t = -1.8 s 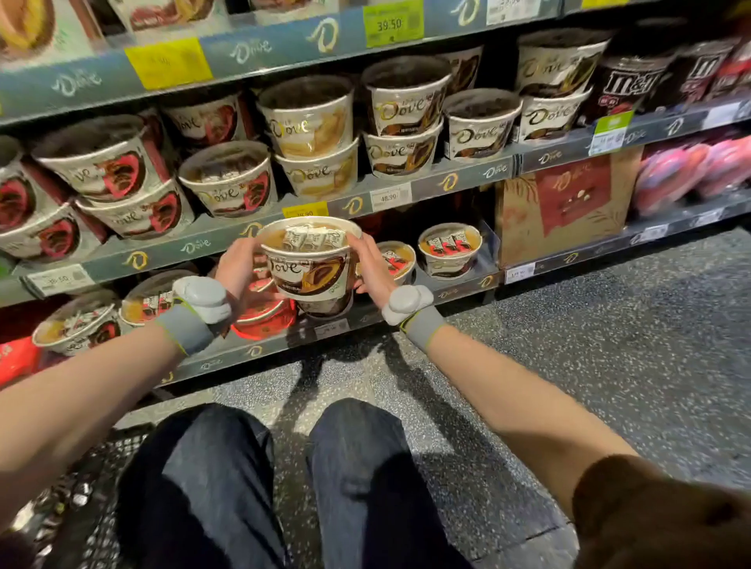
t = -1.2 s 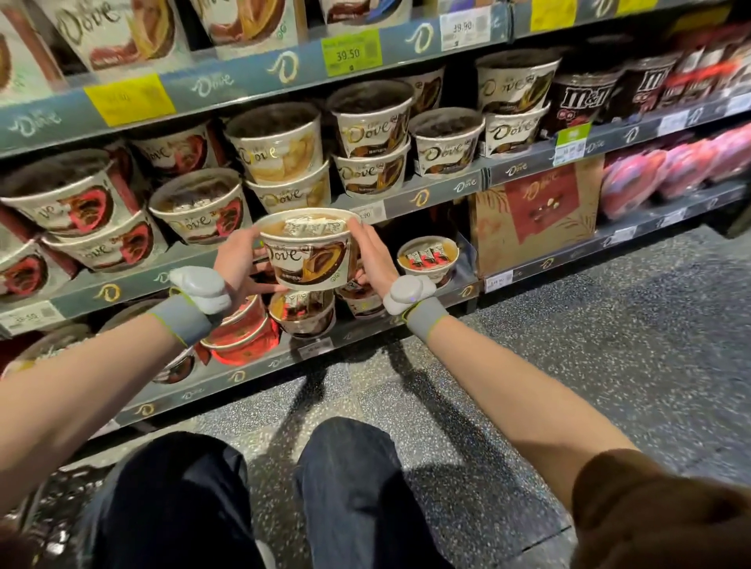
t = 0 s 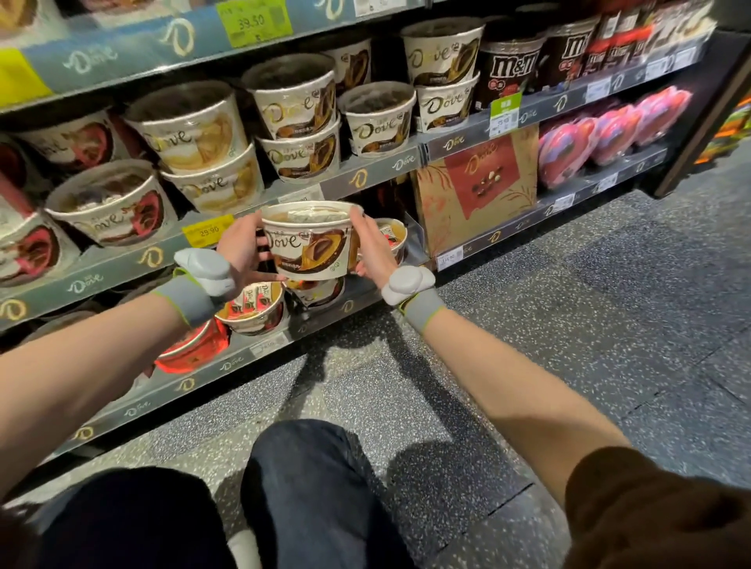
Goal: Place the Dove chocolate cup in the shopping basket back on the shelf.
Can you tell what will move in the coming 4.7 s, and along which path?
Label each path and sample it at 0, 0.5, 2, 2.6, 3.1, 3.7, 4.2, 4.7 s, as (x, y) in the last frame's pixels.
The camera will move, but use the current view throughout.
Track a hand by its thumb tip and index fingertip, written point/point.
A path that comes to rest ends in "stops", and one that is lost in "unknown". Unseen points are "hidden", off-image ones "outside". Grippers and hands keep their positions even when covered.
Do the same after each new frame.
Dove chocolate cup with brown and gold swirl: (307, 241) (341, 233) (424, 71) (383, 70) (375, 68) (378, 70) (382, 82) (382, 82)
left hand: (269, 218)/(284, 220) (306, 201)/(311, 211) (375, 120)/(392, 64) (359, 118)/(345, 76) (365, 114)/(345, 86) (370, 119)/(348, 90) (291, 212)/(294, 203) (49, 366)/(66, 368)
right hand: (346, 206)/(355, 216) (376, 202)/(382, 219) (479, 30)/(472, 42) (433, 47)/(430, 65) (417, 87)/(411, 75) (419, 89)/(415, 75) (371, 197)/(365, 201) (189, 309)/(182, 318)

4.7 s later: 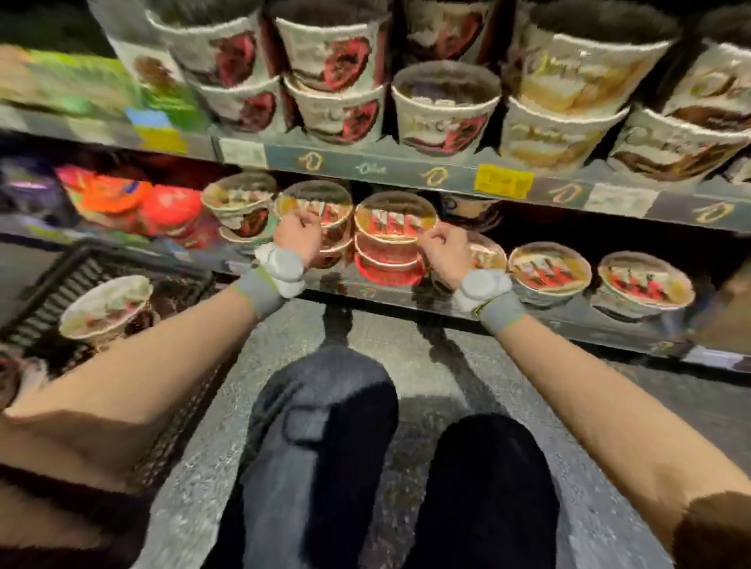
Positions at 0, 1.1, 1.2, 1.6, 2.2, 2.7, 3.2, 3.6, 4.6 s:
Dove chocolate cup with pink swirl: hidden outside outside outside (55, 311) (289, 271) (379, 283) (405, 285) (445, 83)
left hand: (312, 224)/(318, 230) outside outside outside outside (230, 234)/(255, 249) (343, 241)/(346, 256) (379, 240)/(384, 253) (376, 26)/(390, 51)
right hand: (433, 244)/(421, 247) outside outside outside (102, 266)/(108, 274) (328, 249)/(324, 256) (428, 271)/(417, 279) (457, 275)/(445, 283) (454, 119)/(513, 63)

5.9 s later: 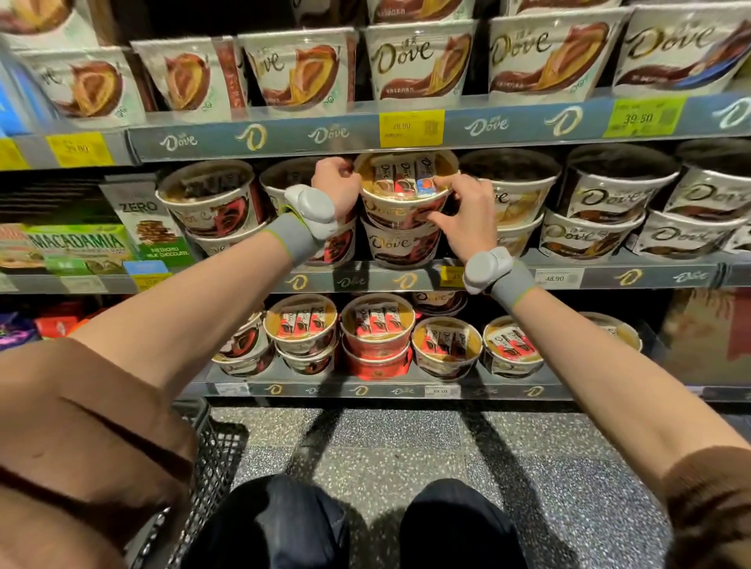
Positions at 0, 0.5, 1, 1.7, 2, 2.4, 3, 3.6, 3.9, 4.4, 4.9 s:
Dove chocolate cup with pink swirl: (405, 188) (405, 187) (407, 189) (409, 204) stops
Dove chocolate cup with red and brown swirl: (98, 465) (98, 465) (98, 465) (98, 465) (98, 465) (98, 465) (98, 465) (93, 442) (129, 422) (272, 403) (324, 386)
left hand: (354, 180)/(360, 180) (359, 175)/(350, 170) (368, 176)/(352, 169) (197, 338)/(202, 344) (25, 482)/(42, 466) outside outside (23, 466)/(37, 464) (54, 414)/(79, 440) (230, 378)/(239, 392) (284, 354)/(284, 377)
right hand: (427, 216)/(435, 183) (426, 210)/(438, 179) (426, 211)/(439, 183) (312, 347)/(313, 347) (202, 416)/(210, 424) (143, 437)/(146, 441) (129, 424)/(155, 415) (137, 409)/(151, 411) (173, 384)/(183, 398) (314, 382)/(314, 399) (365, 369)/(363, 383)

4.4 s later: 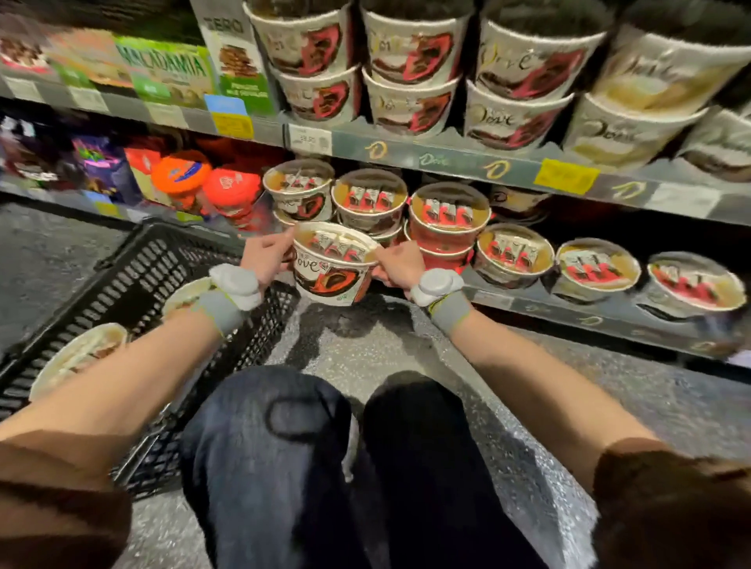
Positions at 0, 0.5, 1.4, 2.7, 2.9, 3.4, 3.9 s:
Dove chocolate cup with red and brown swirl: (332, 264) (383, 259) (475, 280) (535, 278) (550, 257) (545, 229) (534, 233)
left hand: (296, 232)/(303, 246) (351, 218)/(347, 242) (454, 235)/(451, 250) (509, 250)/(494, 251) (511, 226)/(507, 241) (510, 215)/(500, 222) (505, 222)/(488, 224)
right hand: (374, 254)/(371, 270) (426, 252)/(420, 266) (516, 286)/(506, 292) (578, 285)/(573, 299) (600, 260)/(601, 276) (584, 227)/(574, 246) (574, 231)/(569, 242)

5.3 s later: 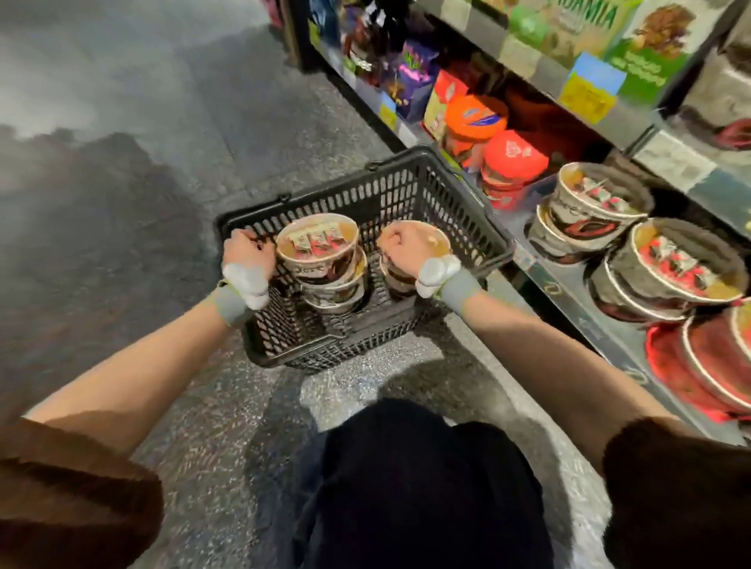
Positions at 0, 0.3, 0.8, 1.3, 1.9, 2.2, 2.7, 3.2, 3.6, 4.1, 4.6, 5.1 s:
Dove chocolate cup with red and brown swirl: (318, 248) (319, 247) (320, 242) (436, 223) (681, 366) (740, 437) outside outside outside outside outside hidden
left hand: (265, 243)/(254, 240) (273, 238)/(276, 259) (284, 239)/(287, 249) (402, 166)/(390, 195) (683, 291)/(634, 293) outside/(705, 341) outside outside outside outside outside unknown
right hand: (387, 239)/(383, 249) (352, 221)/(357, 237) (350, 224)/(359, 239) (498, 209)/(492, 230) outside outside outside outside outside outside unknown

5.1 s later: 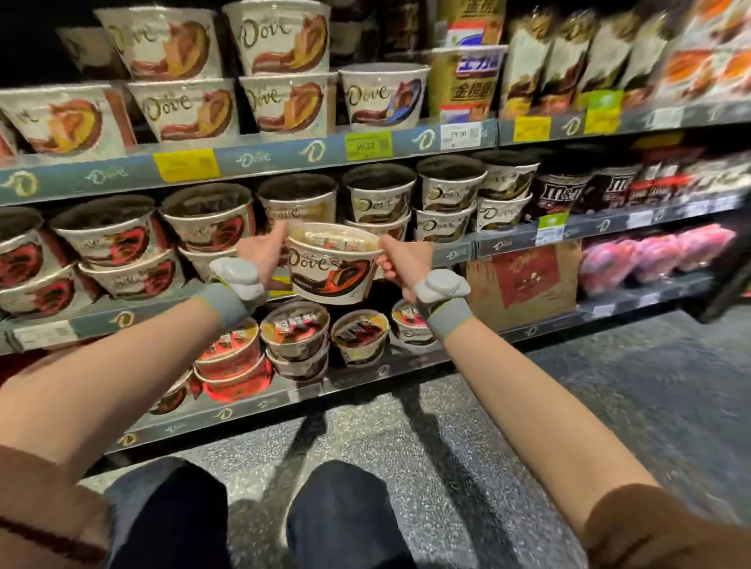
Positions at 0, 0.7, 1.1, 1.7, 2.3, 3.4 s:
Dove chocolate cup with red and brown swirl: (332, 263) (357, 276) (377, 288) (382, 308) (361, 306) (348, 312)
left hand: (289, 223)/(296, 240) (323, 246)/(327, 256) (352, 268)/(352, 269) (352, 311)/(352, 307) (333, 308)/(328, 308) (200, 370)/(206, 364)
right hand: (381, 243)/(379, 252) (396, 261)/(398, 269) (409, 275)/(407, 275) (410, 293)/(410, 301) (389, 298)/(388, 295) (287, 381)/(286, 380)

